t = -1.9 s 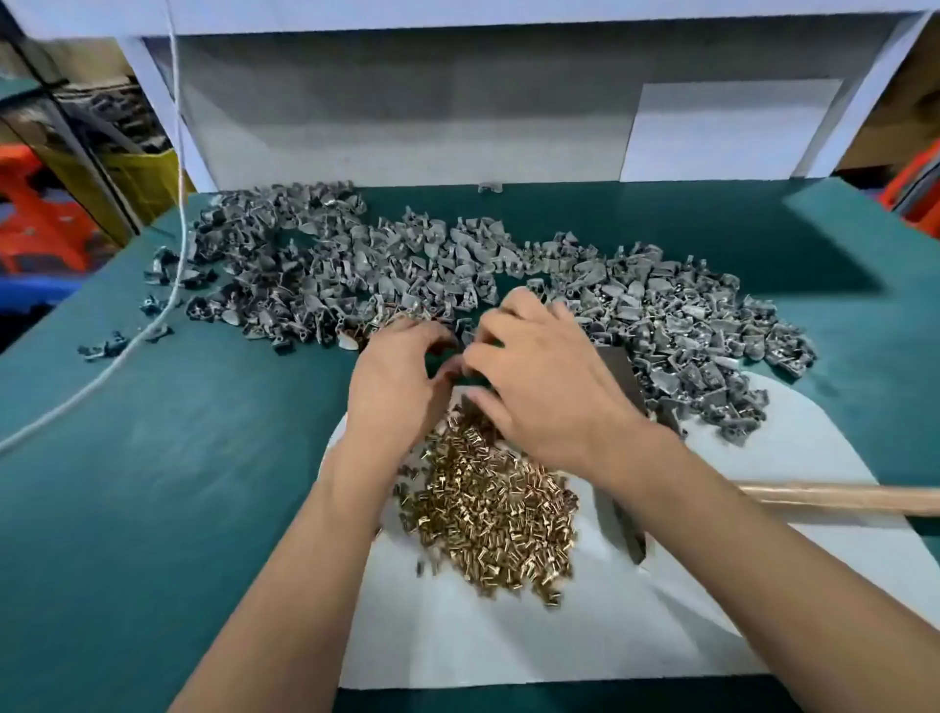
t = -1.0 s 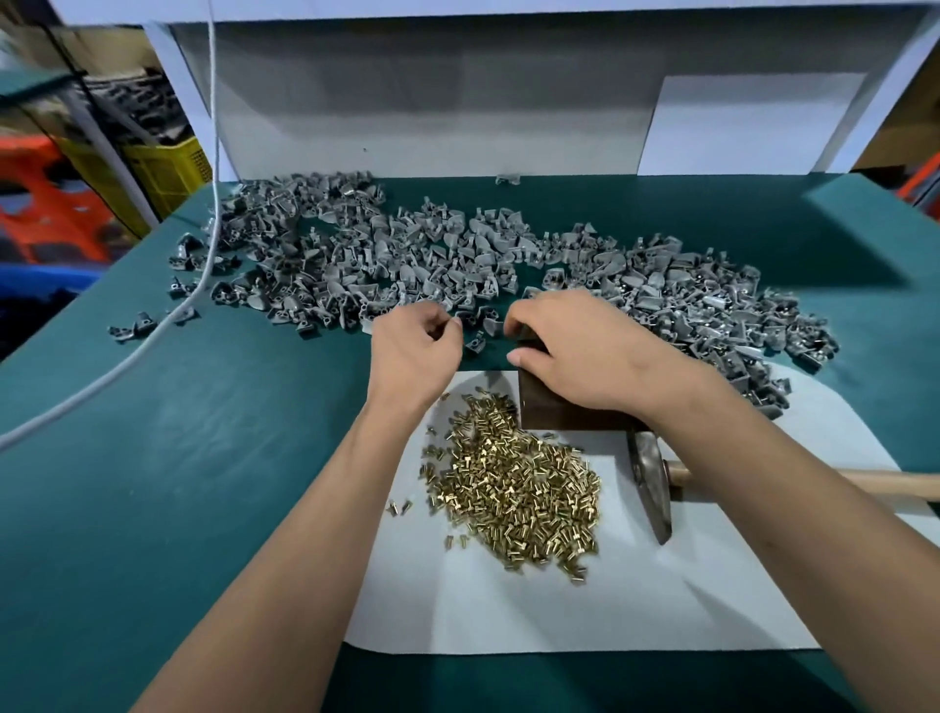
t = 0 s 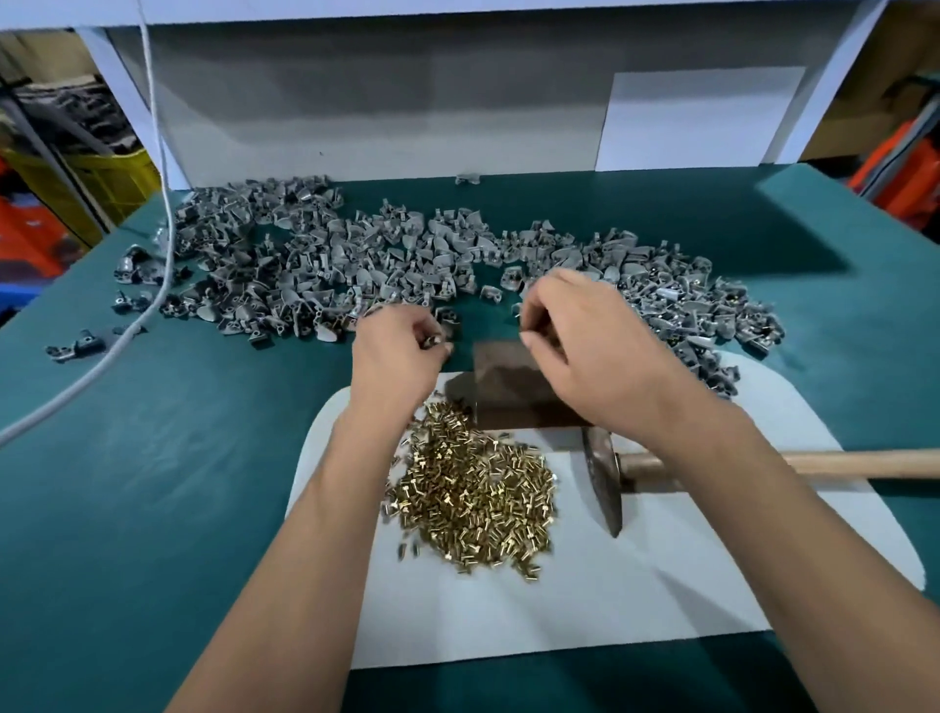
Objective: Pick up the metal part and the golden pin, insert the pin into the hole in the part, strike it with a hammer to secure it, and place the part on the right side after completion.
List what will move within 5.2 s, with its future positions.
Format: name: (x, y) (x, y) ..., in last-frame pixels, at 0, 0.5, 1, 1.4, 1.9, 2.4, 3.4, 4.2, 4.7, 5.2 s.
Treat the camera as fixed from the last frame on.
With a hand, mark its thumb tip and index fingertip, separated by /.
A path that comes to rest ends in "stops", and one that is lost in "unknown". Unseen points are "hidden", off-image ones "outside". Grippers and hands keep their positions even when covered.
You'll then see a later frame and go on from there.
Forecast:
small gray metal part: (432, 341) (462, 312) (493, 302) (512, 313) (534, 326) (537, 329) (529, 321) (534, 328) (546, 328) (552, 321)
left hand: (450, 341)/(447, 338) (473, 316)/(475, 295) (496, 308)/(494, 297) (507, 325)/(513, 291) (525, 340)/(529, 305) (531, 344)/(532, 309) (521, 336)/(522, 306) (522, 343)/(528, 315) (526, 336)/(533, 312) (539, 333)/(543, 312)
right hand: (523, 329)/(524, 331) (569, 343)/(570, 351) (559, 340)/(554, 353) (554, 352)/(558, 356) (559, 323)/(549, 311) (548, 331)/(568, 294) (569, 314)/(566, 290) (557, 330)/(556, 321) (567, 323)/(567, 323) (571, 316)/(570, 318)

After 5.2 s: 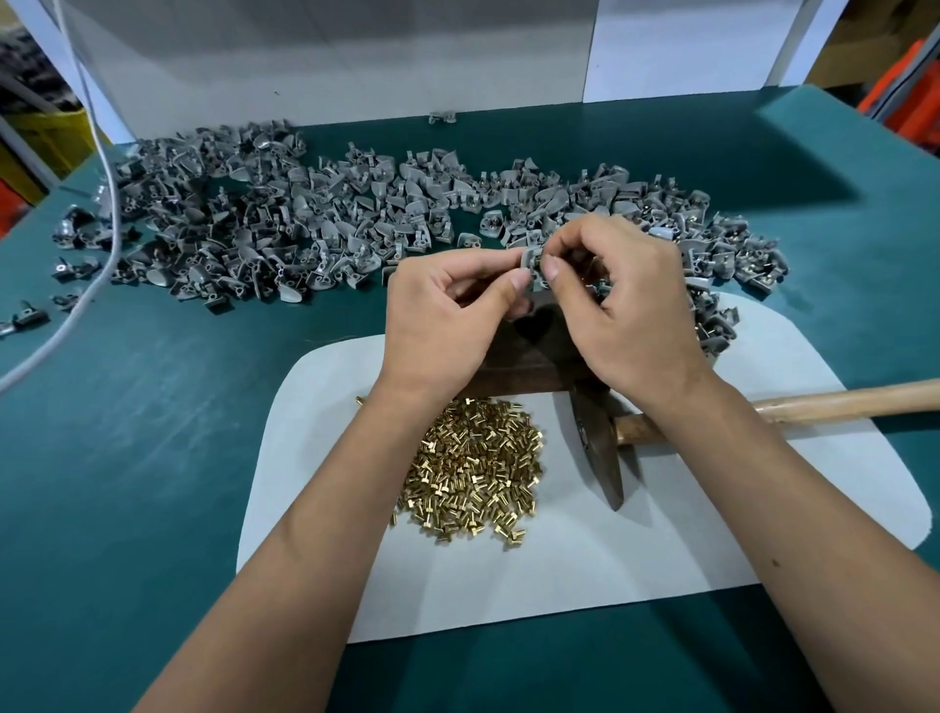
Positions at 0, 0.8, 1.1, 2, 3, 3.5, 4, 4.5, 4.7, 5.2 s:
hammer with wooden handle: (654, 428) (654, 428) (654, 428) (771, 437) (693, 285) (670, 291) (682, 277) (670, 309) (685, 310) (728, 387)
small gray metal part: (532, 265) (535, 279) (531, 283) (532, 301) (530, 312) stops
small golden pin: (539, 266) (540, 277) (539, 281) hidden (527, 306) stops
left hand: (518, 279)/(521, 254) (527, 290)/(527, 276) (546, 304)/(533, 287) (525, 301)/(522, 293) (513, 320)/(514, 313) (514, 322)/(508, 310) (515, 324)/(512, 311) (511, 324)/(508, 311) (515, 325)/(512, 312) (513, 314)/(518, 306)
right hand: (553, 257)/(552, 260) (550, 273)/(541, 274) (550, 273)/(540, 282) (621, 441)/(631, 409) (582, 239)/(604, 277) (567, 245)/(584, 267) (584, 228)/(603, 252) (563, 251)/(577, 265) (576, 271)/(609, 293) (625, 437)/(628, 410)

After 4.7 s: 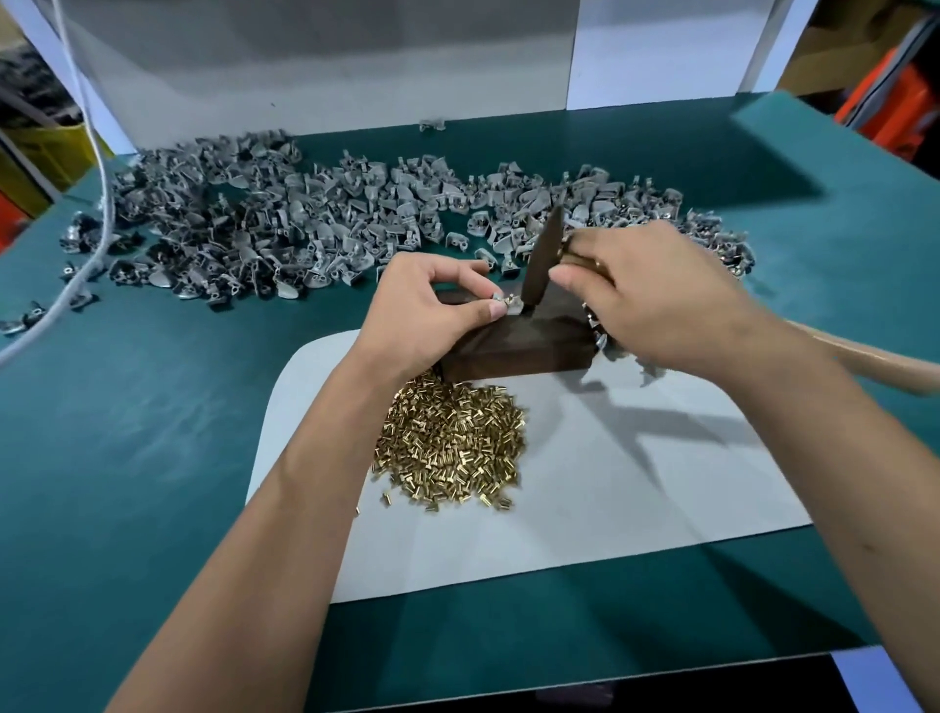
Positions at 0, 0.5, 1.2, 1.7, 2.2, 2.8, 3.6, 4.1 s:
hammer with wooden handle: (646, 291) (689, 361) (690, 383) stops
dark steel anvil block: (520, 338) (520, 338) (520, 338) (520, 338) (516, 325) (517, 297) (505, 321) (511, 325)
left hand: (498, 313)/(495, 302) (496, 304)/(501, 296) (421, 240)/(417, 285) (434, 247)/(419, 319) (435, 250)/(406, 318) (499, 271)/(468, 277) (419, 235)/(444, 277) (425, 235)/(454, 297)
right hand: (552, 261)/(582, 280) (600, 413)/(603, 388) (581, 238)/(596, 222) (598, 280)/(617, 265) (589, 365)/(562, 269) (615, 245)/(629, 208) (552, 253)/(597, 282) (582, 279)/(611, 289)

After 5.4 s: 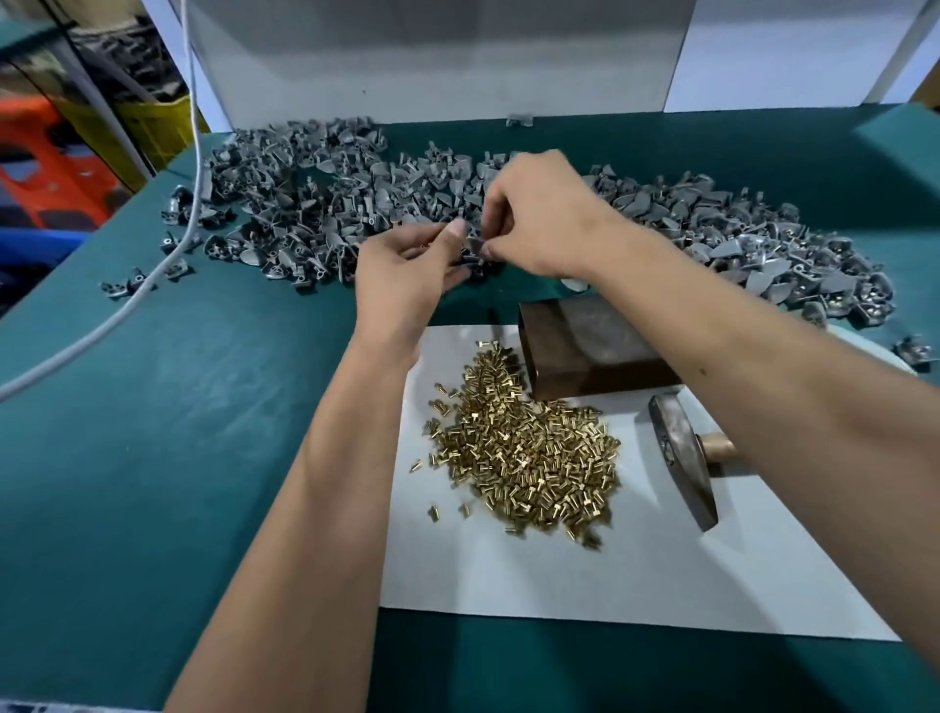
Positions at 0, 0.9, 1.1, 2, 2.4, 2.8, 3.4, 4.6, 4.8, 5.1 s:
small gray metal part: (472, 247) (420, 226) (471, 220) (618, 266) (614, 274) (614, 281) (614, 276) (624, 273) (618, 275) (612, 316)
small golden pin: hidden hidden hidden (631, 267) (622, 275) (624, 280) (620, 267) (628, 276) (629, 278) (619, 291)
left hand: (457, 231)/(458, 241) (429, 239)/(419, 225) (475, 236)/(468, 214) (615, 301)/(603, 253) (611, 306)/(603, 260) (612, 312)/(609, 271) (591, 274)/(600, 259) (628, 315)/(616, 274) (626, 298)/(613, 257) (605, 315)/(601, 301)
right hand: (486, 250)/(484, 244) (461, 368)/(479, 383) (497, 314)/(480, 311) (635, 267)/(640, 242) (635, 277)/(627, 252) (639, 291)/(635, 278) (639, 268)/(633, 264) (647, 273)/(641, 277) (647, 270)/(635, 274) (700, 389)/(719, 391)

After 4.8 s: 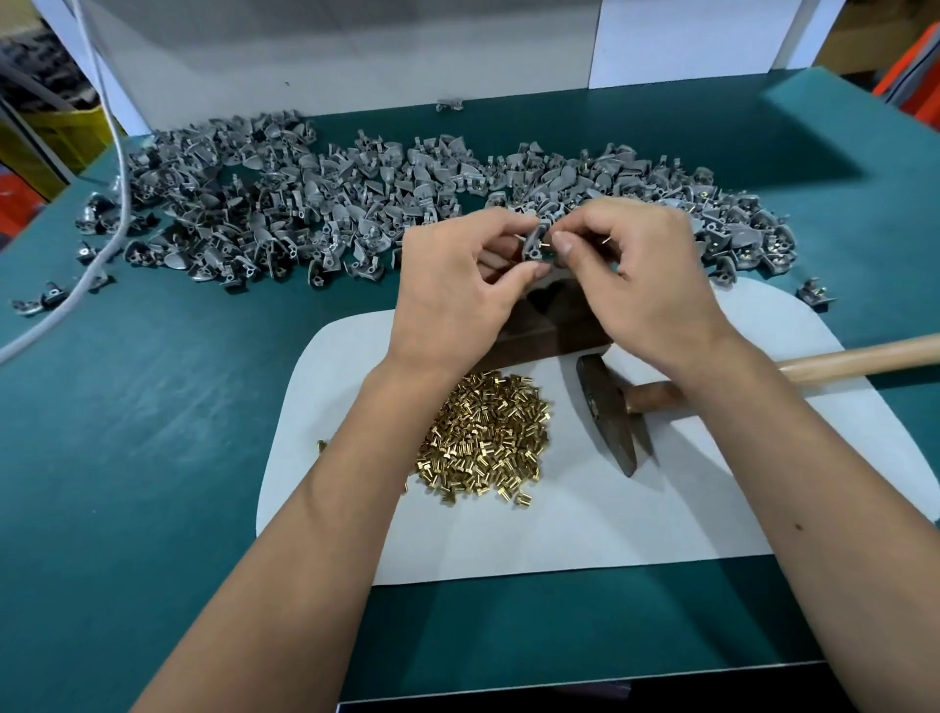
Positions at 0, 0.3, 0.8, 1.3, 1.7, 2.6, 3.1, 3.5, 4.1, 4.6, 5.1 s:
hammer with wooden handle: (668, 395) (668, 395) (679, 358) (659, 187) (657, 273) (671, 276) (705, 271) (745, 338) stops
small gray metal part: (535, 244) (536, 285) (529, 287) (529, 287) (523, 290) (524, 287) (541, 295) (542, 288) (592, 203) hidden hidden
small golden pin: (545, 245) (538, 260) (528, 281) (528, 281) hidden hidden (540, 289) (542, 280) hidden hidden hidden
left hand: (544, 265)/(529, 227) (529, 284)/(524, 272) (516, 302)/(510, 289) (515, 300)/(510, 287) (516, 303)/(511, 288) (514, 301)/(506, 288) (526, 305)/(521, 288) (528, 287)/(533, 281) (376, 254)/(389, 243) (355, 289)/(369, 274) (333, 290)/(332, 281)
right hand: (560, 236)/(551, 242) (617, 345)/(634, 346) (651, 369)/(656, 361) (582, 186)/(586, 212) (558, 233)/(573, 259) (561, 230)/(568, 237) (650, 288)/(668, 284) (664, 304)/(663, 301) (574, 213)/(577, 192) (383, 418)/(371, 385) (312, 444)/(313, 435)

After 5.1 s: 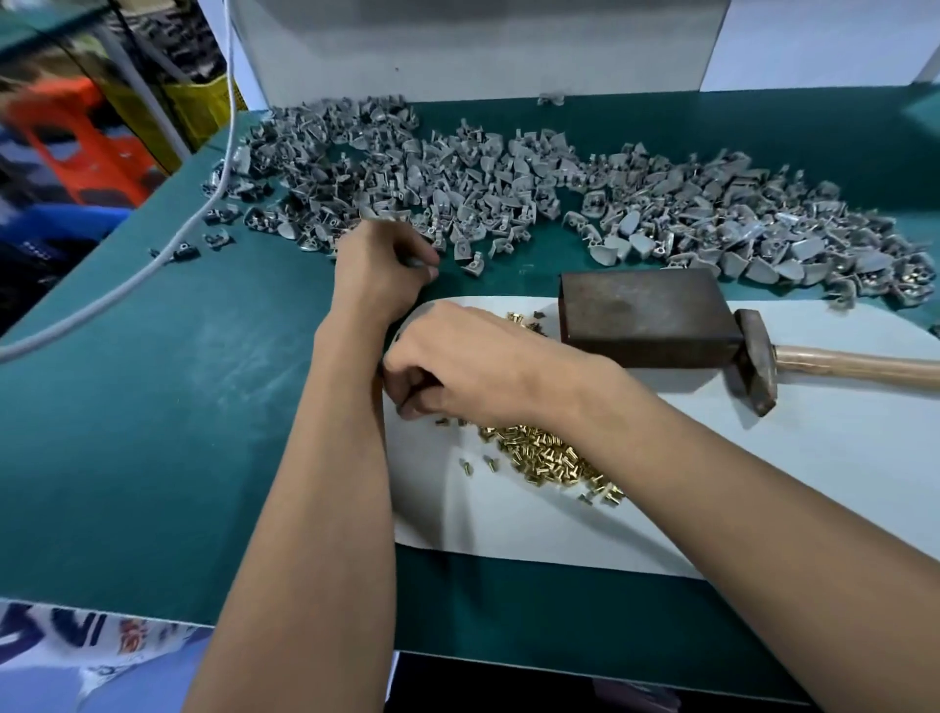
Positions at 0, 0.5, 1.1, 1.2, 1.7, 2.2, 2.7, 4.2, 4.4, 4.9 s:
hammer with wooden handle: (852, 368) (852, 368) (852, 368) (852, 368) (852, 368) (852, 368) (852, 368) (852, 368) (852, 368) outside
small gray metal part: hidden (441, 227) (639, 236) (641, 235) (657, 252) (655, 247) (647, 237) (645, 249) (668, 273) (652, 297)
small golden pin: hidden hidden (659, 242) (659, 247) (666, 256) (665, 249) (653, 245) (653, 254) (653, 265) (654, 291)
left hand: (430, 271)/(431, 263) (440, 227)/(446, 226) (619, 260)/(629, 238) (624, 261)/(632, 237) (636, 269)/(646, 247) (642, 269)/(643, 251) (635, 258)/(639, 239) (641, 279)/(632, 251) (654, 289)/(647, 273) (637, 305)/(636, 290)
right hand: (407, 413)/(410, 405) (432, 358)/(441, 365) (665, 246)/(678, 231) (666, 251)/(693, 232) (673, 261)/(725, 239) (674, 252)/(702, 236) (669, 239)/(665, 230) (664, 256)/(654, 256) (692, 246)/(685, 253) (766, 372)/(773, 355)

